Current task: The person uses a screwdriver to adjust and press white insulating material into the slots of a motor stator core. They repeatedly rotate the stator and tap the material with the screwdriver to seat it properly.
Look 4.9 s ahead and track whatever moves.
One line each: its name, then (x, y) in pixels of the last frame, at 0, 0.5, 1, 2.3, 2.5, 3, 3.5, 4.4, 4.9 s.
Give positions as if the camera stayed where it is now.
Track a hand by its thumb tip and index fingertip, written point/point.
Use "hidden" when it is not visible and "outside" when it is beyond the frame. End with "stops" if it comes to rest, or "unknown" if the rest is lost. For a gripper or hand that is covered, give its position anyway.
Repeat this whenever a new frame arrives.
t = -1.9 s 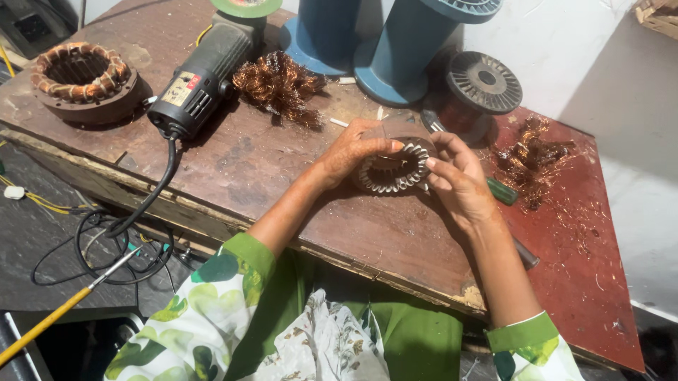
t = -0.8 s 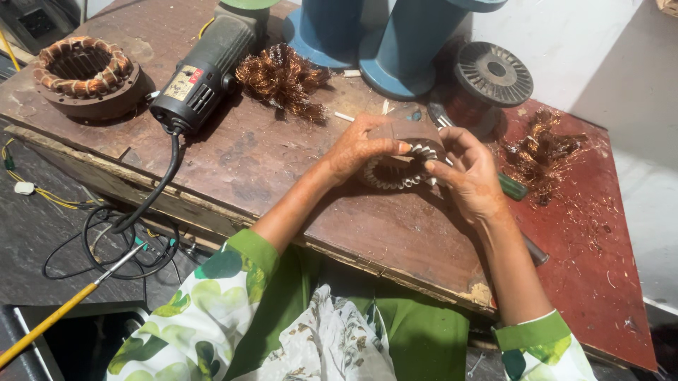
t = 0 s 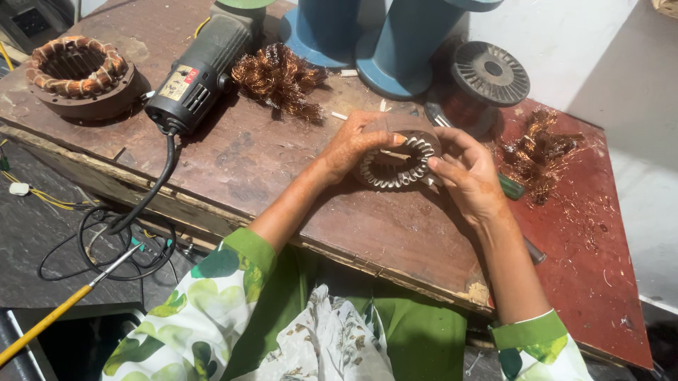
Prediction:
stator core with white slot insulation: (398, 155) (399, 155) (411, 159) (411, 158) (409, 159) (404, 160) (402, 153) stops
left hand: (396, 142)/(412, 124) (399, 142)/(412, 123) (412, 151)/(421, 134) (415, 145)/(414, 129) (417, 148)/(416, 126) (400, 140)/(409, 132) (394, 122)/(403, 116) (395, 126)/(404, 117) (393, 123)/(398, 116)
right hand: (430, 161)/(431, 132) (425, 166)/(430, 136) (400, 178)/(431, 133) (422, 155)/(430, 131) (413, 166)/(417, 132) (463, 139)/(442, 127) (451, 142)/(448, 124) (428, 167)/(427, 126) (421, 164)/(426, 125)

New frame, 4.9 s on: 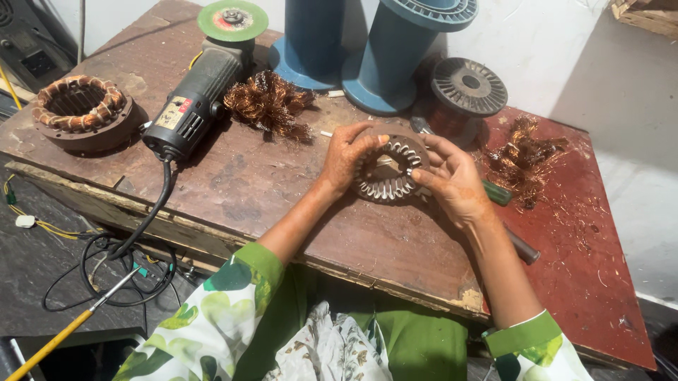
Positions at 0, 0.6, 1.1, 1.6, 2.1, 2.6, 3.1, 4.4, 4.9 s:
left hand: (381, 137)/(388, 130) (383, 139)/(385, 128) (397, 148)/(397, 132) (381, 130)/(388, 132) (368, 122)/(375, 130) (373, 125)/(371, 117) (373, 127)/(377, 125) (375, 128)/(377, 121) (378, 131)/(378, 119)
right hand: (412, 174)/(414, 137) (400, 172)/(407, 135) (406, 170)/(417, 143) (423, 154)/(419, 131) (412, 167)/(409, 138) (409, 169)/(411, 141) (408, 171)/(408, 143) (408, 171)/(400, 144) (406, 169)/(400, 140)

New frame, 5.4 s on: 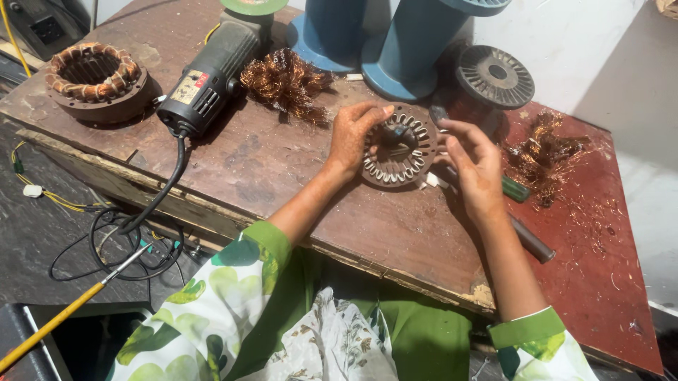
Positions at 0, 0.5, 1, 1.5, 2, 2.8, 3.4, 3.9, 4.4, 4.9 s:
left hand: (388, 107)/(391, 119) (392, 112)/(386, 99) (397, 120)/(392, 101) (397, 113)/(390, 96) (412, 165)/(422, 91) (411, 167)/(411, 105) (404, 175)/(434, 138) (403, 157)/(415, 156) (415, 163)/(396, 78) (417, 159)/(413, 101)
right hand: (443, 142)/(440, 123) (424, 164)/(426, 129) (422, 166)/(425, 140) (429, 159)/(424, 133) (425, 158)/(425, 130) (414, 164)/(431, 127) (424, 156)/(430, 128) (420, 159)/(426, 125) (414, 157)/(425, 129) (418, 159)/(428, 123)

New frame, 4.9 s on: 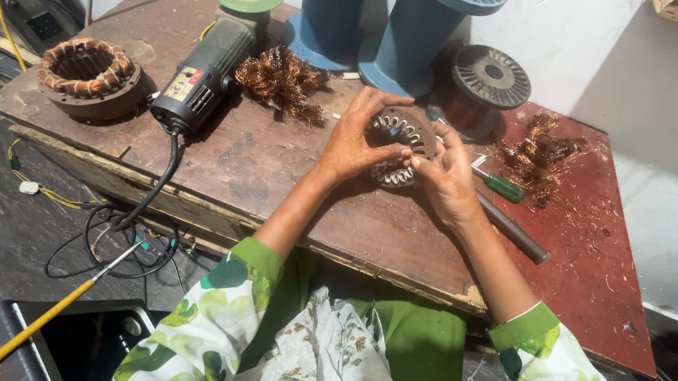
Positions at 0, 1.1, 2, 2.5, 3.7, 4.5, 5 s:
left hand: (413, 159)/(410, 100) (418, 164)/(398, 95) (412, 167)/(404, 156) (413, 165)/(397, 110) (411, 163)/(410, 106) (407, 154)/(408, 105) (410, 157)/(413, 109)
right hand: (414, 159)/(425, 123) (442, 142)/(426, 125) (436, 146)/(432, 131) (434, 148)/(433, 131) (426, 149)/(430, 131) (407, 160)/(424, 124) (425, 155)/(423, 126)

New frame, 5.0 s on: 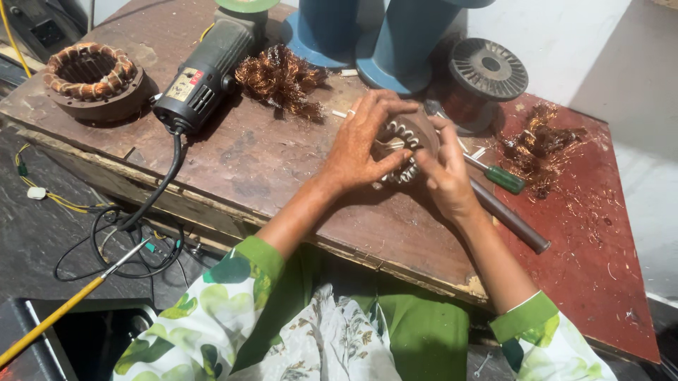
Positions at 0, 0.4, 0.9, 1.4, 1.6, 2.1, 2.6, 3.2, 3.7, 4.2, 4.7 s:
stator core with white slot insulation: (404, 145) (405, 144) (399, 145) (397, 148) (399, 149) (399, 147) (396, 147) (397, 146) (398, 145) (389, 143) (380, 129)
left hand: (409, 151)/(412, 104) (419, 161)/(405, 107) (419, 175)/(412, 156) (414, 167)/(409, 160) (415, 167)/(409, 159) (409, 176)/(405, 165) (404, 174)/(408, 165) (404, 170)/(408, 160) (397, 180)/(401, 149) (401, 139)/(385, 100) (396, 120)/(376, 86)
right hand: (424, 149)/(422, 120) (453, 129)/(423, 124) (445, 135)/(425, 129) (431, 140)/(428, 131) (433, 137)/(428, 131) (435, 137)/(430, 130) (434, 139)/(426, 130) (425, 141)/(424, 127) (411, 156)/(416, 118) (454, 155)/(457, 145) (451, 145)/(451, 137)

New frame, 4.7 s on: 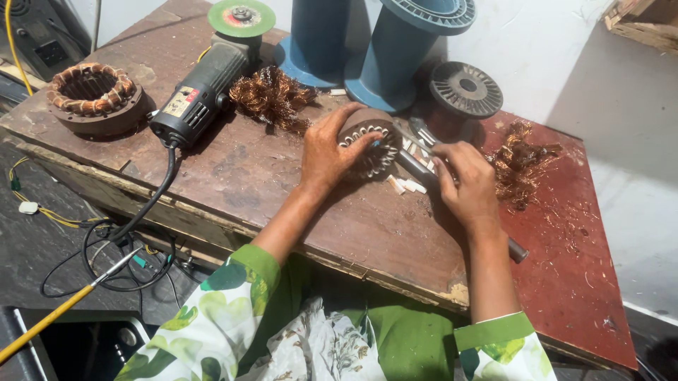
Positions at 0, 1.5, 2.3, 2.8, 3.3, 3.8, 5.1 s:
green-handled screwdriver: hidden (424, 172) (448, 168) (446, 171) (439, 184) (462, 182) (444, 193)
right hand: (436, 160)/(436, 152) (423, 172)/(413, 159) (435, 179)/(422, 158) (428, 188)/(423, 161) (415, 183)/(411, 173) (454, 193)/(440, 165) (431, 197)/(427, 173)

